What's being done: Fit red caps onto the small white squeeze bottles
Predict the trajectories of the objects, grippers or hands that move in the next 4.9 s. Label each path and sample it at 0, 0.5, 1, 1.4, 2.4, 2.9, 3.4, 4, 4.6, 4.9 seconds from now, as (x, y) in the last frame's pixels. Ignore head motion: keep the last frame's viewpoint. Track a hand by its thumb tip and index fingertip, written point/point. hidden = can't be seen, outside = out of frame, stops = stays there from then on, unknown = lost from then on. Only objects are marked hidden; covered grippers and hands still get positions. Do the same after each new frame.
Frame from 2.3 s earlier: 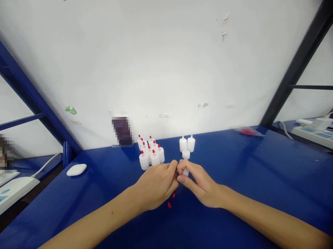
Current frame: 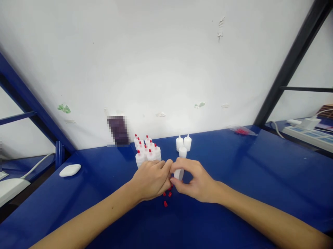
white plastic nozzle lid: (178, 174) (188, 180) (184, 149) (183, 149) (184, 149) (184, 149) (184, 149) hidden hidden hidden
white plastic nozzle lid: hidden hidden hidden hidden hidden (177, 166) (185, 178) (183, 148) stops
left hand: (169, 176)/(168, 173) (168, 174)/(164, 174) (152, 175)/(155, 173) (160, 178)/(159, 177) (147, 151)/(146, 149) (168, 169)/(166, 168) (166, 173)/(161, 174) (164, 174)/(160, 173) (157, 166)/(162, 161) (161, 168)/(165, 161)
right hand: (173, 180)/(172, 176) (170, 180)/(185, 183) (185, 153)/(180, 143) (184, 154)/(178, 144) (175, 170)/(177, 169) (173, 173)/(171, 165) (168, 183)/(181, 183) (184, 154)/(179, 143) (175, 174)/(170, 169) (176, 169)/(173, 170)

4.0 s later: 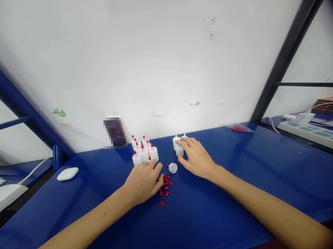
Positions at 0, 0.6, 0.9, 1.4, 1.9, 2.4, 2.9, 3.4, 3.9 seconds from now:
white plastic nozzle lid: (173, 167) (169, 170) (171, 170) (166, 179) (184, 161) (187, 152) stops
white plastic nozzle lid: hidden hidden hidden hidden hidden hidden (155, 157) (169, 171) (182, 182)
left hand: (161, 174)/(157, 173) (154, 166)/(158, 161) (158, 167)/(162, 161) (164, 175)/(160, 175) (157, 172)/(155, 174) (149, 162)/(154, 156) (143, 158)/(149, 158) (162, 167)/(161, 168) (156, 170)/(155, 173)
right hand: (180, 153)/(175, 142) (171, 174)/(167, 168) (173, 168)/(169, 169) (170, 180)/(162, 180) (175, 162)/(183, 166) (191, 153)/(186, 152) (178, 158)/(182, 159) (168, 177)/(163, 172) (165, 180)/(178, 184)

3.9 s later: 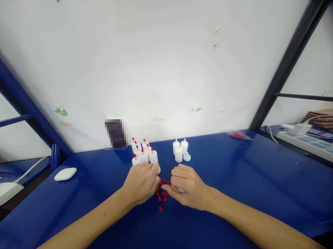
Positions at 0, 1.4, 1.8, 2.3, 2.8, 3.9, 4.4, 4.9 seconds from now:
white plastic nozzle lid: (182, 190) hidden (188, 157) hidden hidden hidden hidden hidden
white plastic nozzle lid: (158, 170) (170, 171) (168, 184) (189, 153) (186, 153) (188, 155) stops
white plastic nozzle lid: hidden hidden hidden hidden hidden (170, 180) (169, 180) (180, 190)
left hand: (156, 175)/(154, 178) (161, 173)/(165, 168) (167, 183)/(162, 184) (159, 174)/(157, 177) (153, 166)/(156, 156) (159, 175)/(167, 169) (165, 178)/(165, 176) (163, 178)/(160, 183)
right hand: (164, 187)/(177, 191) (171, 177)/(176, 170) (160, 192)/(163, 185) (187, 152)/(186, 153) (187, 155)/(184, 150) (173, 183)/(173, 173) (166, 180)/(163, 179) (162, 187)/(173, 190)

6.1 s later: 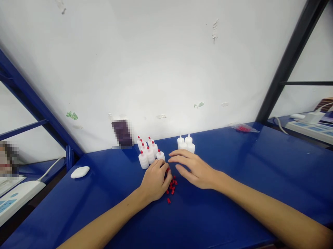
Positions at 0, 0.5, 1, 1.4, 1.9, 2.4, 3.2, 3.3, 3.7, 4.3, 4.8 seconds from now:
white plastic nozzle lid: (160, 155) (161, 152) (174, 158) (173, 169) (172, 173) (180, 176) (190, 144) hidden hidden hidden hidden
white plastic nozzle lid: hidden hidden (161, 158) (161, 158) (161, 158) (161, 158) (161, 158) (161, 159) (168, 162) (174, 173) (172, 176)
left hand: (170, 170)/(170, 173) (169, 172)/(167, 172) (159, 166)/(157, 168) (170, 172)/(173, 174) (169, 172)/(169, 177) (163, 168)/(163, 176) (164, 168)/(166, 156) (164, 167)/(166, 156) (162, 166)/(170, 157) (170, 171)/(174, 167) (171, 176)/(169, 180)
right hand: (179, 164)/(169, 161) (163, 157)/(156, 149) (174, 164)/(170, 162) (172, 168)/(169, 175) (169, 183)/(172, 179) (169, 172)/(177, 178) (191, 145)/(187, 139) (192, 145)/(189, 141) (177, 167)/(181, 164) (173, 170)/(171, 170) (166, 189)/(168, 179)

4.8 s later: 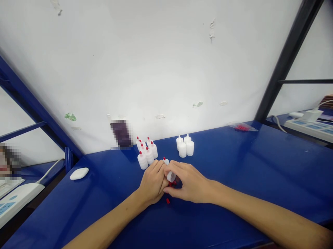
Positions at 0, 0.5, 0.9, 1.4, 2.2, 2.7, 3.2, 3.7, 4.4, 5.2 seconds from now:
white plastic nozzle lid: (171, 176) (184, 163) (183, 161) (184, 158) (184, 156) (184, 156) (184, 156) (184, 156) hidden hidden
white plastic nozzle lid: (166, 162) (166, 162) (166, 162) (167, 164) (170, 169) (171, 172) (174, 180) (185, 150) (184, 153) (184, 154)
left hand: (170, 177)/(168, 181) (163, 169)/(166, 175) (166, 171)/(170, 170) (168, 171)/(172, 163) (166, 167)/(170, 163) (167, 170)/(168, 173) (164, 172)/(163, 178) (163, 169)/(167, 174) (159, 165)/(163, 153) (159, 168)/(164, 153)
right hand: (166, 190)/(167, 180) (181, 163)/(182, 166) (187, 162)/(183, 162) (186, 160)/(182, 158) (171, 175)/(169, 166) (168, 183)/(164, 172) (166, 180)/(171, 182) (186, 152)/(182, 150) (185, 156)/(180, 151) (177, 169)/(171, 165)

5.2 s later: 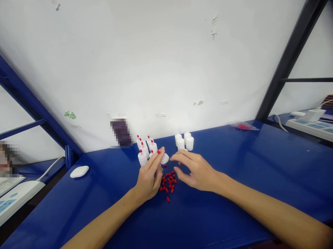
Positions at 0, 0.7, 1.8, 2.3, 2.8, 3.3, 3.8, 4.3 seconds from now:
white plastic nozzle lid: (164, 158) (170, 176) (184, 152) stops
white plastic nozzle lid: hidden (154, 156) (154, 156) (154, 156) (154, 157) (156, 155) (172, 163) (177, 175)
left hand: (159, 166)/(164, 151) (170, 176)/(169, 177) (166, 170)/(171, 166) (164, 168)/(171, 164) (152, 160)/(158, 158) (153, 159)/(159, 149) (166, 168)/(170, 163) (172, 177)/(172, 172)
right hand: (177, 168)/(171, 163) (168, 185)/(164, 176) (185, 153)/(180, 150) (179, 162)/(173, 160) (167, 182)/(161, 172) (172, 166)/(168, 167) (171, 170)/(171, 162) (170, 179)/(166, 173)

